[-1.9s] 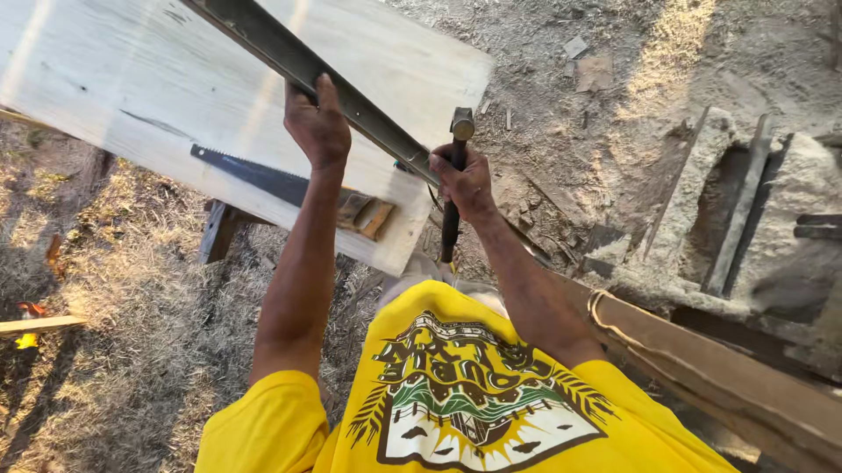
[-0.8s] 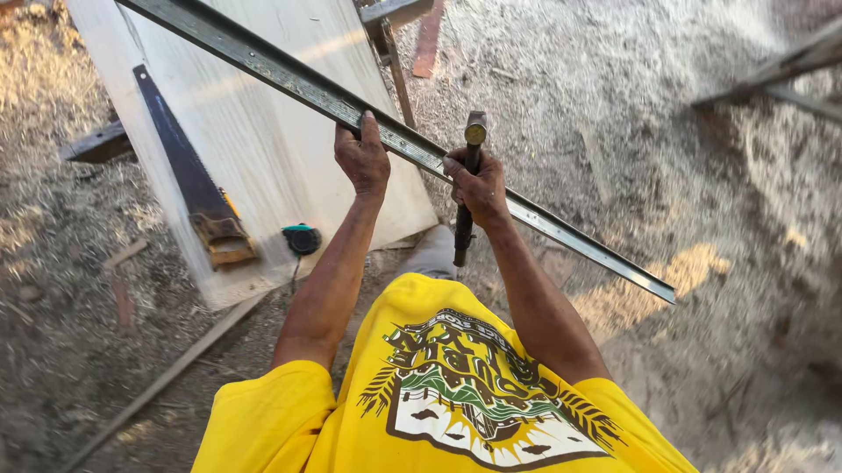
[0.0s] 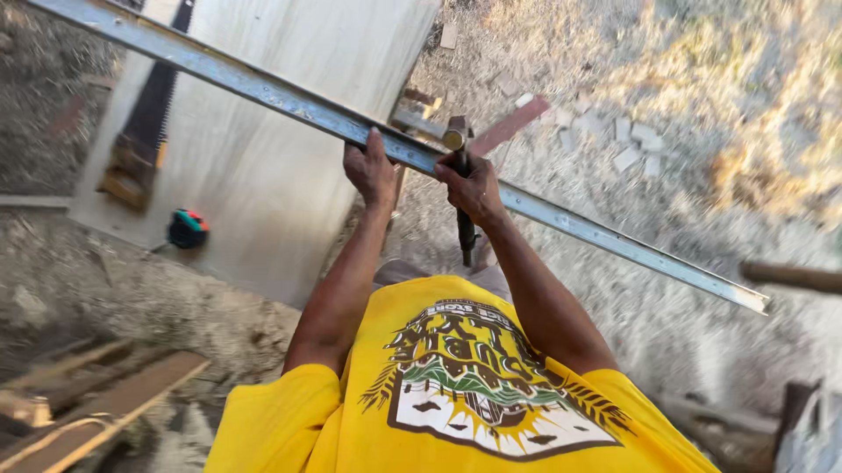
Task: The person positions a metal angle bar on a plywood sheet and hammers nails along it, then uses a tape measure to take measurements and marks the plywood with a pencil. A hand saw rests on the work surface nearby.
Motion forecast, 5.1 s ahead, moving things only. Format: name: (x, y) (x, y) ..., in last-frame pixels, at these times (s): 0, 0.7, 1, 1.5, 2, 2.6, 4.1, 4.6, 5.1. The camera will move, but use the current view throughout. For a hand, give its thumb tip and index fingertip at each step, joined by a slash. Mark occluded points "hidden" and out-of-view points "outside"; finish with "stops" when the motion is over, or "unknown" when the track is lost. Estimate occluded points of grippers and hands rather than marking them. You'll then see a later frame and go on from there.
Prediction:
long metal angle bar: (382, 139) (426, 59) (423, 40) outside outside outside outside outside outside
black claw hammer: (462, 184) (519, 25) outside outside outside outside outside outside outside
left hand: (373, 130)/(373, 133) (429, 54)/(427, 60) (432, 30)/(431, 38) outside outside outside outside outside outside
right hand: (439, 168)/(440, 170) (492, 24)/(492, 28) outside outside outside outside outside outside outside

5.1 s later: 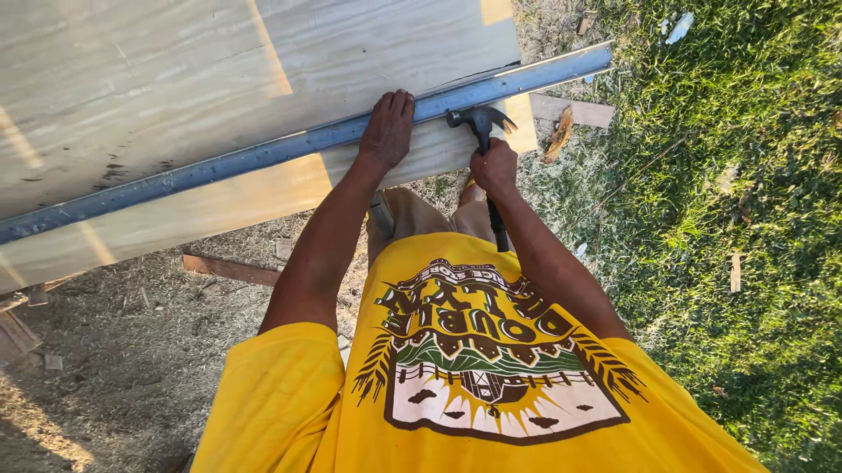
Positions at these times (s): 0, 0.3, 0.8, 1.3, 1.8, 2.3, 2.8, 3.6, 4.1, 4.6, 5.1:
long metal angle bar: (300, 145) (301, 123) (306, 122) (310, 124) (321, 111) (326, 114) (338, 110) stops
black claw hammer: (491, 167) (486, 162) (490, 159) (489, 159) (490, 166) (489, 169) (495, 161) (508, 159) stops
left hand: (405, 123)/(409, 94) (396, 104)/(403, 70) (393, 107)/(403, 72) (395, 114)/(407, 80) (421, 94)/(434, 59) (412, 108)/(424, 70) (413, 108)/(425, 66) (414, 99)/(428, 66) (414, 100)/(423, 70) (412, 108)/(421, 70) (413, 110)/(421, 71)
right hand: (477, 151)/(482, 151) (474, 145)/(479, 147) (478, 144)/(484, 146) (473, 147)/(481, 149) (478, 153)/(484, 156) (474, 157)/(480, 156) (475, 153)/(480, 155) (487, 154)/(490, 151) (488, 150)/(492, 148) (495, 148)/(499, 147) (495, 147)/(500, 145)

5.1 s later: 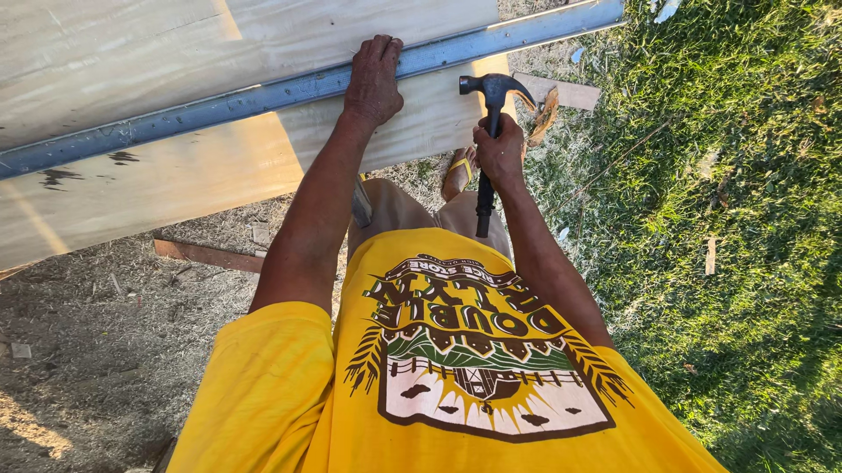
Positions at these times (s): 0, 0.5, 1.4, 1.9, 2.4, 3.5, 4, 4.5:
long metal angle bar: (305, 88) (303, 85) (161, 14) (161, 14) (161, 14) (161, 14) (161, 14) outside
black claw hammer: (491, 142) (488, 138) (247, 195) (81, 298) outside outside outside outside
left hand: (389, 87)/(396, 43) (395, 81)/(394, 36) (203, 214)/(199, 209) (75, 325)/(77, 324) outside outside outside outside
right hand: (476, 128)/(481, 126) (474, 125)/(479, 124) (232, 203)/(231, 199) (67, 312)/(56, 301) outside outside outside outside

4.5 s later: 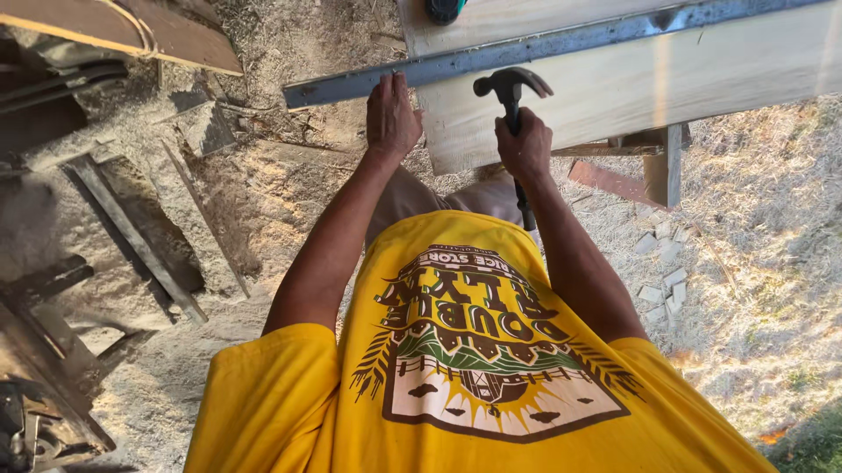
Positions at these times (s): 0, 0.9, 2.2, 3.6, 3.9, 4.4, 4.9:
long metal angle bar: (553, 43) (521, 87) (511, 94) (503, 96) (507, 95) (507, 95) (516, 90)
black claw hammer: (516, 135) (505, 152) (478, 140) (467, 134) stops
left hand: (421, 113)/(399, 74) (432, 126)/(434, 94) (416, 133)/(419, 98) (401, 108)/(404, 83) (409, 104)/(411, 98) (424, 117)/(426, 114) (425, 119)/(428, 115)
right hand: (498, 120)/(511, 131) (490, 136)/(503, 145) (464, 137)/(476, 143) (467, 147)/(472, 137) stops

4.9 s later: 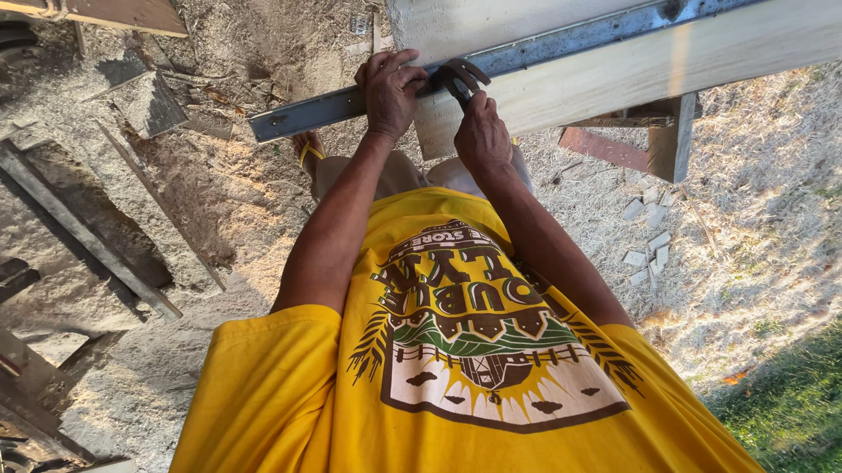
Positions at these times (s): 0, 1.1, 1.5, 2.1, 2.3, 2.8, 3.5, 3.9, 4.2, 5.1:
black claw hammer: (472, 101) (478, 96) (485, 92) (474, 95) (481, 90) (482, 91) (476, 93) (485, 87) (488, 92) (519, 95)
left hand: (419, 85)/(423, 80) (429, 80)/(430, 73) (430, 78)/(431, 74) (427, 77)/(433, 69) (430, 78)/(432, 72) (428, 78)/(431, 73) (426, 77)/(429, 71) (430, 78)/(432, 70) (421, 83)/(415, 62) (469, 74)/(475, 52)
right hand: (471, 121)/(478, 107) (478, 111)/(484, 100) (480, 99)/(489, 88) (469, 102)/(477, 89) (475, 104)/(483, 89) (476, 107)/(484, 94) (473, 107)/(480, 95) (481, 101)/(491, 88) (482, 101)/(495, 79) (508, 97)/(519, 98)

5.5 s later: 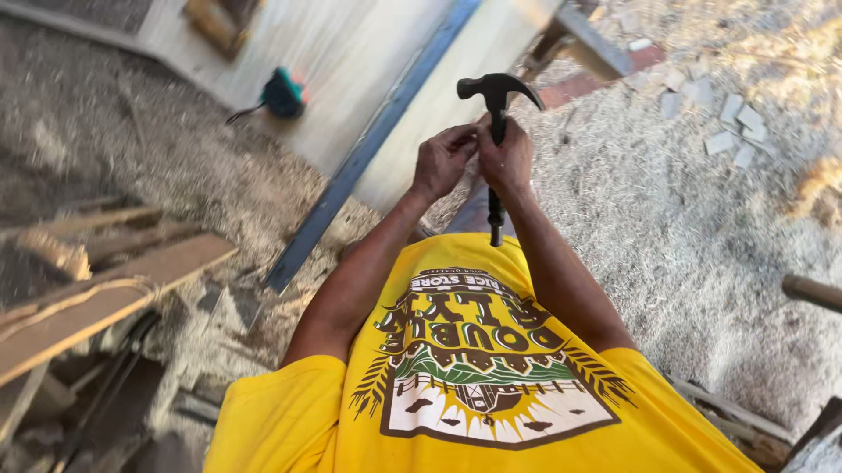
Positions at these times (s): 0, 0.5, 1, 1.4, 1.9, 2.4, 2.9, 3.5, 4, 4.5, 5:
black claw hammer: (496, 145) (649, 85) (668, 129) (751, 85) outside outside outside outside outside outside outside
left hand: (476, 144)/(479, 127) (613, 77)/(612, 74) (630, 106)/(630, 107) (709, 63)/(715, 60) (787, 8)/(790, 14) outside outside outside outside outside outside
right hand: (480, 127)/(489, 134) (633, 55)/(634, 78) (664, 96)/(656, 113) (753, 50)/(740, 67) outside/(840, 5) outside outside outside outside outside outside

